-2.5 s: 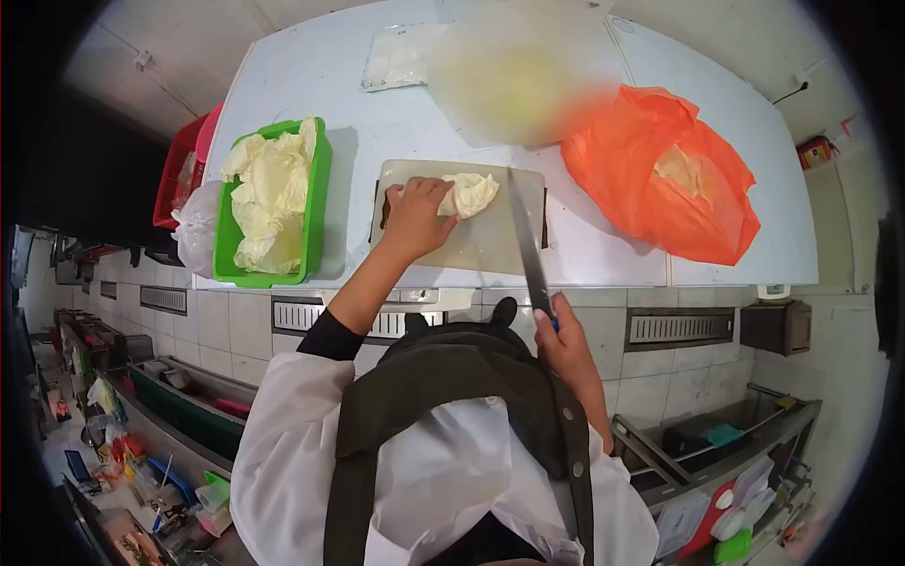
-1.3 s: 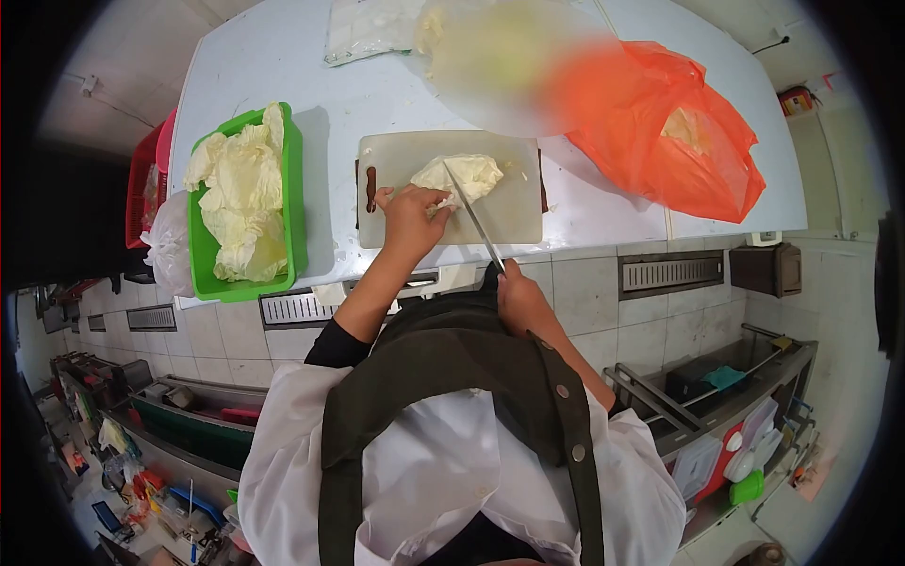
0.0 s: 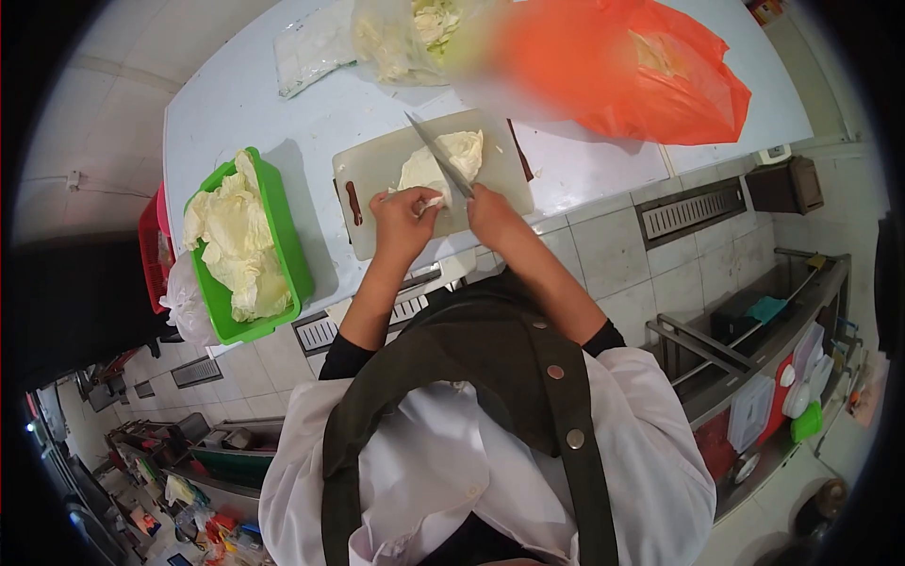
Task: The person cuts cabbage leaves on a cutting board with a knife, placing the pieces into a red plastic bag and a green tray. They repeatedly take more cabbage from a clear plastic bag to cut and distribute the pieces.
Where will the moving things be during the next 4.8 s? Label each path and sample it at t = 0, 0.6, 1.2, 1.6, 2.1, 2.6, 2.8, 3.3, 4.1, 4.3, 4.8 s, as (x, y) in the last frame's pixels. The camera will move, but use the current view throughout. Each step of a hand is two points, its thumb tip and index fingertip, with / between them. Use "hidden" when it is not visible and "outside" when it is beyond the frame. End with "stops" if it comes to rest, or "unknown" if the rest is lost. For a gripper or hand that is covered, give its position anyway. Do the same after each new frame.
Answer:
blue-handled kitchen knife: (444, 163) (410, 195) (423, 175) (484, 170) (555, 183) (470, 208) (442, 230) (428, 218) (610, 175) (700, 199) (742, 234)
pale cabbage leaf: (436, 166) (399, 207) (377, 226) (366, 168) (375, 163) (375, 163) (375, 163) (375, 163) (434, 144) (637, 123) hidden
cut half of a cabbage leaf: hidden (477, 149) (477, 149) (477, 149) (460, 174) (410, 230) (418, 229) (419, 244) hidden hidden hidden
left hand: (439, 208)/(436, 200) (371, 242)/(376, 234) (360, 261)/(364, 255) (354, 200)/(350, 184) (442, 213)/(447, 188) (378, 267)/(391, 247) (390, 259)/(405, 242) (386, 274)/(402, 257) (422, 160)/(421, 133) (603, 135)/(630, 96) (606, 24)/(617, 27)
right hand: (473, 202)/(474, 199) (455, 231)/(461, 229) (440, 206)/(449, 210) (498, 206)/(507, 212) (561, 229)/(563, 234) (496, 242)/(503, 242) (489, 263)/(498, 260) (465, 245)/(474, 244) (618, 230)/(616, 237) (685, 249)/(677, 253) (720, 269)/(713, 269)

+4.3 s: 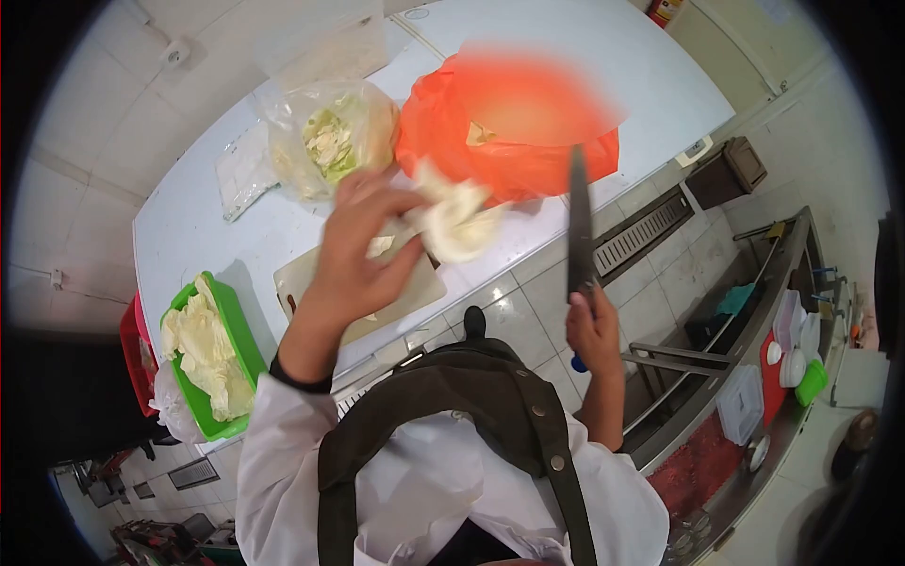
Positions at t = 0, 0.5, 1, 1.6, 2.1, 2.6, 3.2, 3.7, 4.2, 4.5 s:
blue-handled kitchen knife: (580, 243) (642, 257) (520, 219) (361, 291) (404, 264) (364, 313) (366, 328) (371, 328) stops
large pale cabbage leaf: hidden hidden (193, 352) (180, 343) (331, 297) (314, 315) (313, 305) (313, 304) (322, 302) (323, 301)
left hand: (421, 240)/(425, 204) (473, 101)/(485, 99) (172, 356)/(159, 347) (156, 336)/(151, 338) (316, 299)/(315, 282) (331, 343)/(312, 328) (333, 325)/(329, 327) (335, 327)/(332, 329) (338, 329)/(335, 330) (347, 334)/(345, 335)
right hand: (574, 295)/(569, 301) (624, 299)/(619, 301) (512, 285)/(512, 267) (391, 335)/(399, 328) (421, 288)/(429, 293) (404, 344)/(418, 344) (410, 356)/(420, 353) stops

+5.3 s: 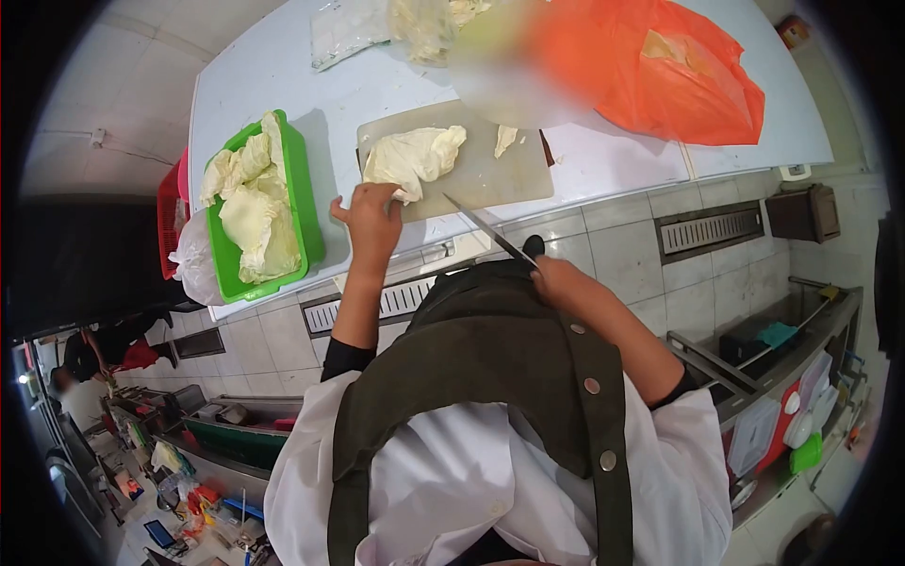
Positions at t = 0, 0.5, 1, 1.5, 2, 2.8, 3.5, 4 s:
blue-handled kitchen knife: (495, 235) (521, 181) (458, 196) (444, 192) (449, 199) (466, 155) (446, 165) (442, 164)
large pale cabbage leaf: (412, 158) (402, 137) (393, 143) (392, 143) (392, 141) (398, 137) (430, 145) (431, 142)
cut piece of cabbage leaf: hidden hidden (415, 188) (416, 191) (414, 191) (345, 179) (347, 188) (347, 188)
left hand: (394, 206)/(401, 193) (414, 167)/(380, 164) (393, 190)/(385, 186) (390, 186)/(384, 181) (395, 190)/(387, 184) (345, 171)/(332, 142) (411, 177)/(399, 155) (411, 177)/(400, 153)
right hand: (531, 274)/(539, 277) (549, 239)/(563, 241) (498, 230)/(507, 227) (485, 227)/(495, 226) (496, 244)/(500, 235) (498, 193)/(505, 192) (481, 207)/(488, 208) (474, 193)/(475, 195)

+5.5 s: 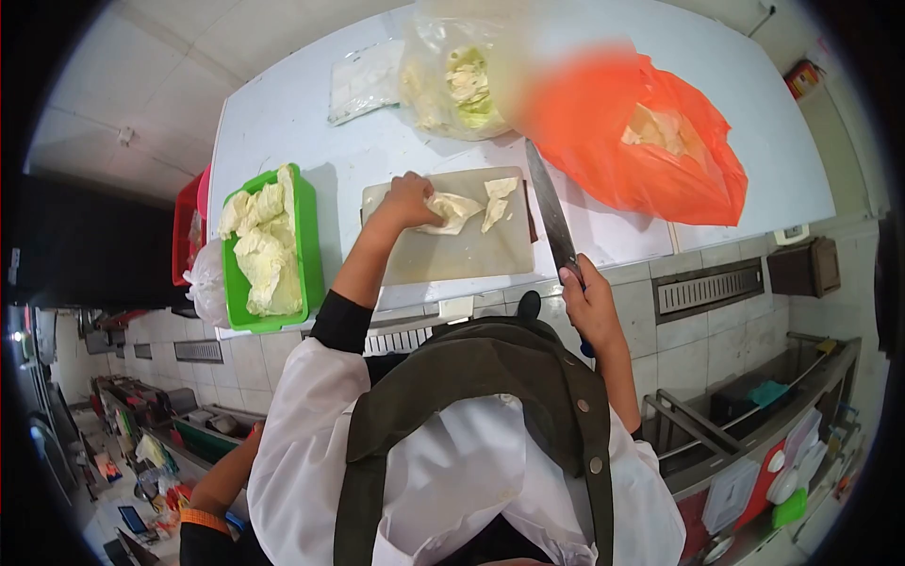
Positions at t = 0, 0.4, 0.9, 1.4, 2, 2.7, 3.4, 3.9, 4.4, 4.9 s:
blue-handled kitchen knife: (554, 224) (687, 282) (726, 315) (731, 267) (725, 270) (453, 201) (518, 237) (467, 265) (472, 274) (477, 280)
large pale cabbage leaf: (444, 212) (681, 186) hidden hidden hidden hidden hidden hidden hidden hidden
small cabbage trimmings: (498, 200) (498, 200) (498, 200) (499, 200) (493, 50) hidden hidden hidden hidden hidden
pale cabbage leaf: (269, 269) (269, 269) (269, 269) (269, 269) (269, 269) (254, 271) (431, 222) (418, 231) (426, 221) (430, 226)
left hand: (439, 225)/(429, 195) (645, 179)/(680, 144) (682, 115)/(686, 101) (510, 203)/(523, 187) (506, 55)/(489, 32) (241, 265)/(239, 257) (413, 240)/(406, 213) (426, 257)/(419, 244) (420, 256)/(421, 253) (431, 261)/(431, 258)
right hand: (564, 273)/(570, 281) (671, 328)/(667, 336) (707, 350)/(702, 350) (706, 304)/(702, 304) (695, 306)/(691, 305) (474, 260)/(472, 251) (526, 292)/(532, 297) (497, 307)/(507, 303) (503, 317)/(511, 312) (507, 326)/(517, 321)

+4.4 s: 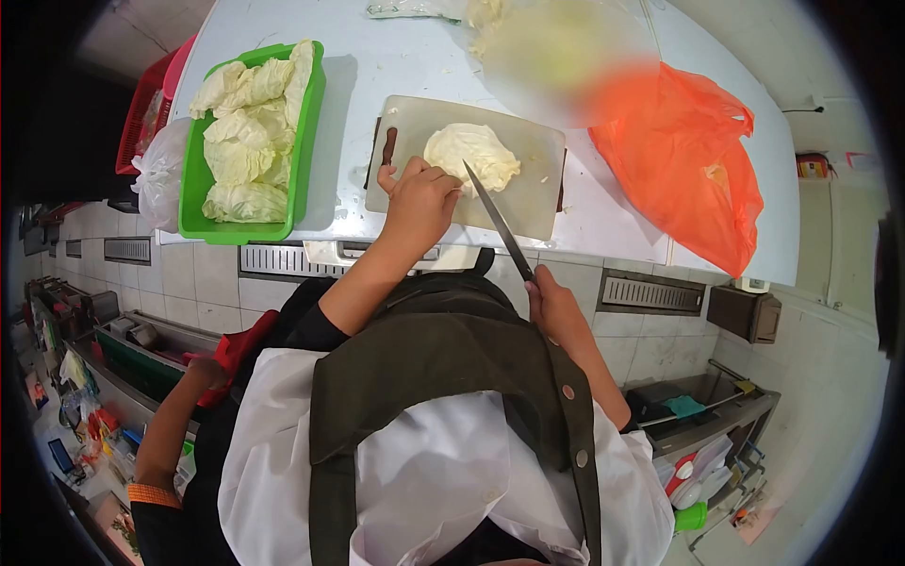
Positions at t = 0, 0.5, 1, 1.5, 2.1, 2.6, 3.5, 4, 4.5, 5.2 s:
blue-handled kitchen knife: (503, 229) (504, 236) (496, 229) (492, 226) (481, 201) (459, 156) (437, 168) (526, 169) (581, 211) (445, 175)
pale cabbage leaf: (471, 157) (472, 163) (475, 170) (473, 160) (466, 160) (436, 164) (418, 171) (401, 153) (366, 141) (366, 141)
cut half of a cabbage leaf: hidden hidden hidden hidden hidden (536, 162) (536, 162) (536, 162) (549, 205) (434, 215)
left hand: (455, 194)/(457, 191) (464, 202)/(465, 199) (469, 210)/(472, 209) (467, 205)/(469, 202) (452, 198)/(448, 196) (432, 204)/(436, 199) (386, 189)/(394, 180) (379, 149)/(396, 129) (468, 211)/(484, 201) (393, 232)/(407, 224)
right hand: (528, 284)/(535, 281) (525, 293)/(535, 291) (521, 291)/(524, 284) (522, 290)/(519, 279) (508, 255)/(507, 257) (484, 204)/(485, 203) (472, 212)/(470, 210) (527, 205)/(529, 208) (581, 253)/(577, 253) (477, 217)/(480, 218)

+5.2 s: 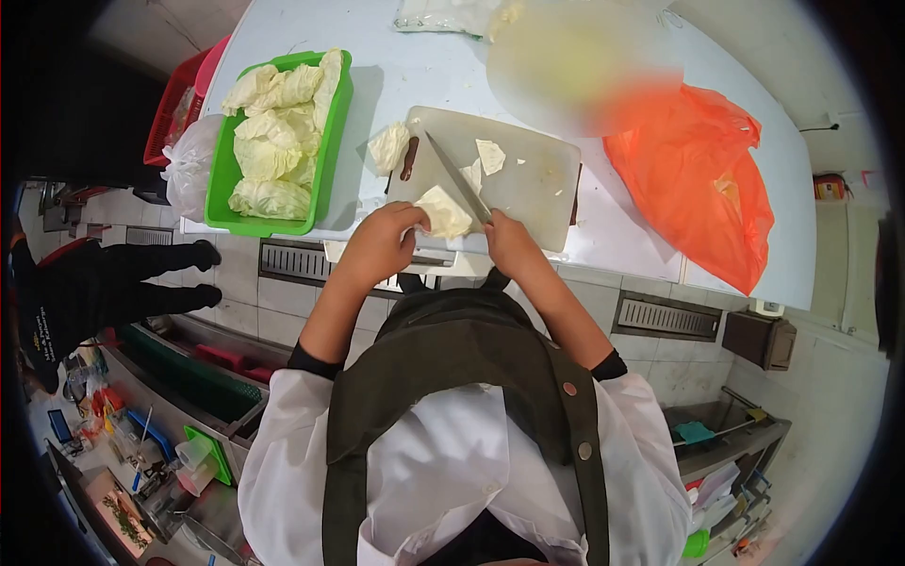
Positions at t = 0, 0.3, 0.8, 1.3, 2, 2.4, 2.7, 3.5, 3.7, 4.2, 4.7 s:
blue-handled kitchen knife: (462, 184) (506, 186) (724, 308) (725, 367) (751, 294) (730, 302) (684, 240) (533, 216) (521, 221) (509, 223) (504, 241)
pale cabbage leaf: (387, 147) (365, 115) (680, 191) hidden hidden hidden hidden hidden hidden hidden hidden
cut half of a cabbage leaf: (444, 212) (391, 147) hidden hidden hidden hidden hidden hidden hidden hidden hidden
small cabbage trimmings: (488, 157) (488, 157) hidden hidden (563, 106) (580, 46) hidden hidden hidden hidden hidden
round pale cabbage leaf: (267, 146) (267, 146) (267, 146) (267, 146) (267, 146) (267, 146) (257, 141) (475, 148) (475, 150) (483, 153) (479, 185)
left hand: (409, 234)/(422, 227) (376, 149)/(373, 134) (691, 240)/(715, 196) (704, 165)/(715, 160) (565, 116)/(574, 106) (578, 55)/(578, 30) (279, 130)/(256, 141) (483, 191)/(485, 166) (486, 198)/(485, 173) (483, 199)/(475, 189) (486, 224)/(486, 219)
right hand: (491, 226)/(495, 227) (517, 232)/(522, 234) (694, 334)/(689, 332) (705, 376)/(699, 377) (718, 317)/(710, 315) (702, 326)/(694, 322) (655, 277)/(648, 277) (545, 277)/(551, 280) (539, 275)/(543, 277) (528, 283)/(534, 278) (517, 301)/(523, 299)

